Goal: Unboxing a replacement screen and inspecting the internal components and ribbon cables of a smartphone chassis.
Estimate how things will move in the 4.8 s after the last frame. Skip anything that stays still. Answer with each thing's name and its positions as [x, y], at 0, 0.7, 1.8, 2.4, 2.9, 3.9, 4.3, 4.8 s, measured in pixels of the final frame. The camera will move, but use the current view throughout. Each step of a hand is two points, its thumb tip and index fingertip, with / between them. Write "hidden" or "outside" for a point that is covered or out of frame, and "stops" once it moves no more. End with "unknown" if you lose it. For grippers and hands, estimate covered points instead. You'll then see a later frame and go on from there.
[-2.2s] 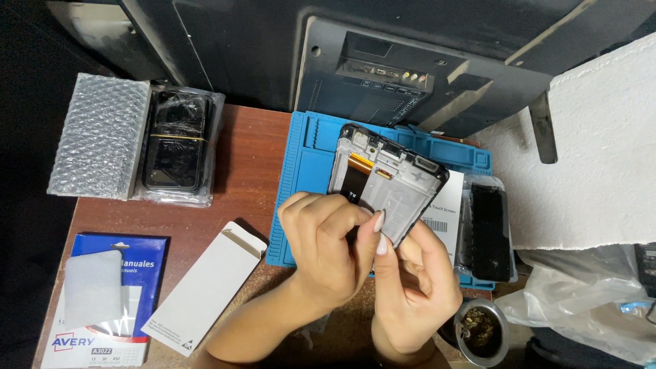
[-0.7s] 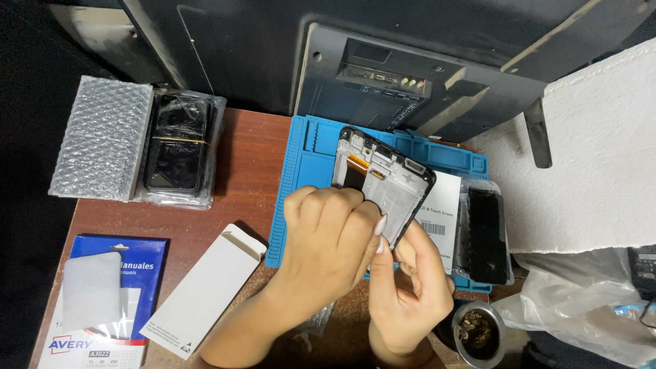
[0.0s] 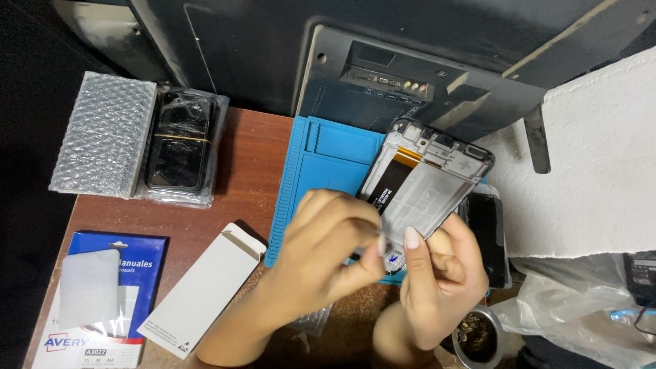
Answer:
phone screen assembly with frame and orange ribbon cable: [420, 195] [416, 201] [411, 202] [410, 205] [402, 212] [382, 235] [382, 258] [394, 291]
left hand: [384, 241]/[368, 247] [345, 201]/[323, 190] [320, 169]/[313, 158] [279, 208]/[262, 210] [289, 313]/[275, 315] [354, 239]/[338, 199] [377, 249]/[367, 221] [400, 274]/[396, 250]
right hand: [412, 233]/[433, 208] [421, 235]/[440, 198] [424, 237]/[432, 195] [421, 238]/[430, 200] [417, 241]/[424, 202] [398, 256]/[395, 227] [395, 277]/[388, 244] [430, 282]/[419, 264]

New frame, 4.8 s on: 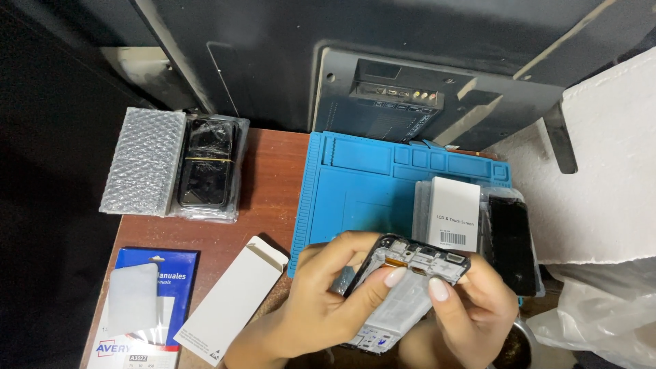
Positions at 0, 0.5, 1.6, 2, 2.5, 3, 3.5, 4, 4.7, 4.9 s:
phone screen assembly with frame and orange ribbon cable: [395, 292] [396, 262] [390, 278] [384, 262] [368, 241] [366, 241] [365, 250] [378, 260] [381, 262] [382, 256]
left hand: [393, 272]/[391, 251] [380, 258]/[382, 241] [387, 266]/[382, 250] [382, 256]/[379, 239] [358, 236]/[365, 210] [353, 235]/[360, 218] [354, 238]/[378, 240] [369, 258]/[380, 233] [382, 268]/[390, 239] [364, 257]/[374, 240]
right hand: [434, 284]/[424, 266] [423, 272]/[423, 249] [421, 282]/[443, 250] [434, 268]/[433, 246] [413, 244]/[409, 235] [413, 246]/[412, 236] [390, 268]/[401, 254] [400, 262]/[415, 244] [411, 263]/[420, 254] [432, 264]/[446, 258]

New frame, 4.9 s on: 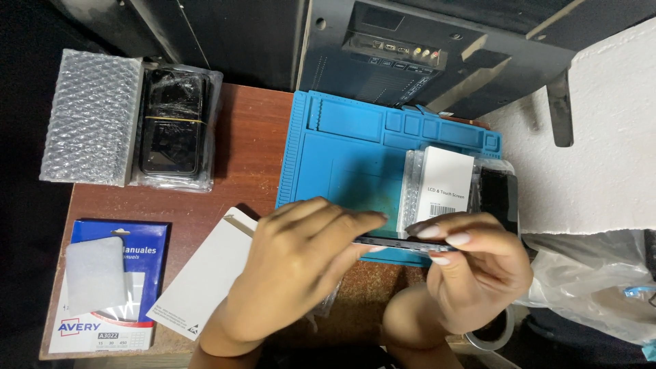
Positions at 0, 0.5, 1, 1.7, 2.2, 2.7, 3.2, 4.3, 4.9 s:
phone screen assembly with frame and orange ribbon cable: [387, 240] [370, 230] [352, 226] [344, 207] [351, 211] [365, 218] [384, 226] [389, 227] [398, 226]
left hand: [370, 243]/[380, 222] [332, 227]/[342, 221] [348, 244]/[290, 205] [353, 235]/[274, 167] [355, 242]/[288, 201] [375, 236]/[339, 209] [398, 238]/[381, 210] [395, 242]/[379, 173] [376, 238]/[371, 177]
right hand: [444, 249]/[458, 242] [433, 256]/[450, 253] [441, 271]/[455, 266] [406, 264]/[410, 247] [391, 261]/[396, 236] [385, 261]/[390, 235] [394, 259]/[400, 237] [435, 249]/[451, 249] [448, 242]/[481, 249]

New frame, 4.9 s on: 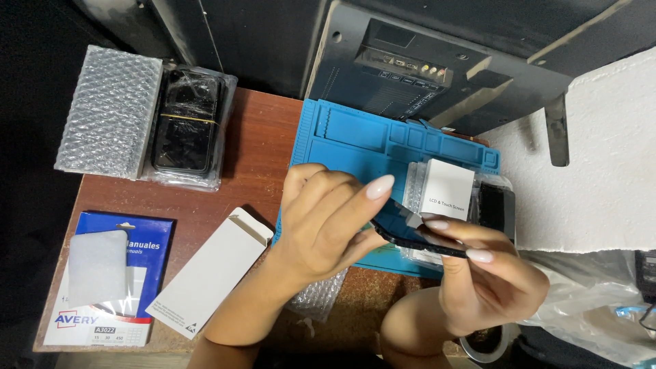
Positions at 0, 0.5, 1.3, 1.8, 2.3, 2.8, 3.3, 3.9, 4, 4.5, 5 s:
phone screen assembly with frame and orange ribbon cable: [405, 231] [416, 231] [437, 225] [474, 221] [467, 188] [448, 181] [446, 192] [459, 216] [464, 217] [430, 277] [435, 271]
left hand: [384, 240]/[382, 182] [419, 238]/[398, 189] [390, 221]/[363, 162] [380, 248]/[385, 183] [398, 241]/[368, 197] [395, 253]/[350, 210] [376, 226]/[350, 218] [360, 210]/[327, 229] [362, 209]/[331, 230] [376, 231]/[333, 251] [357, 242]/[380, 225]
right hand: [450, 249]/[482, 256] [449, 244]/[490, 246] [500, 225]/[524, 217] [524, 209]/[535, 195] [500, 192]/[527, 160] [497, 196]/[528, 155] [505, 218]/[544, 177] [548, 252]/[587, 204] [538, 254]/[595, 209] [508, 307]/[549, 251] [492, 299]/[522, 271]

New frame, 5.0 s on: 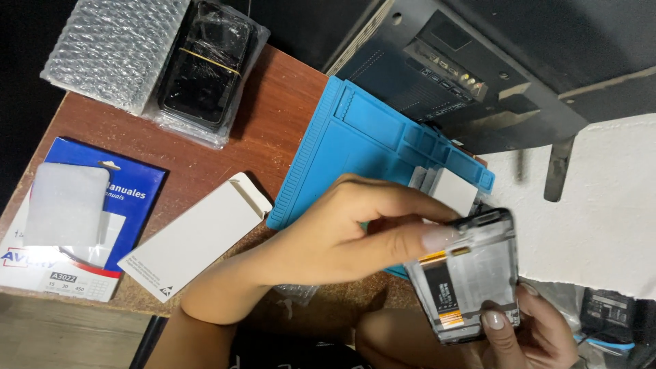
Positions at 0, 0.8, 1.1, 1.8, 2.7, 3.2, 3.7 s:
phone screen assembly with frame and orange ribbon cable: [463, 279] [388, 364] outside outside outside outside outside
left hand: [442, 241]/[456, 227] [407, 353]/[431, 321] outside/[370, 339] outside/[352, 348] outside/[335, 335] outside/[339, 349] outside/[339, 360]
right hand: [492, 312]/[523, 291] outside/[449, 362] [363, 361]/[369, 349] outside [354, 358]/[344, 351] outside/[366, 363] outside

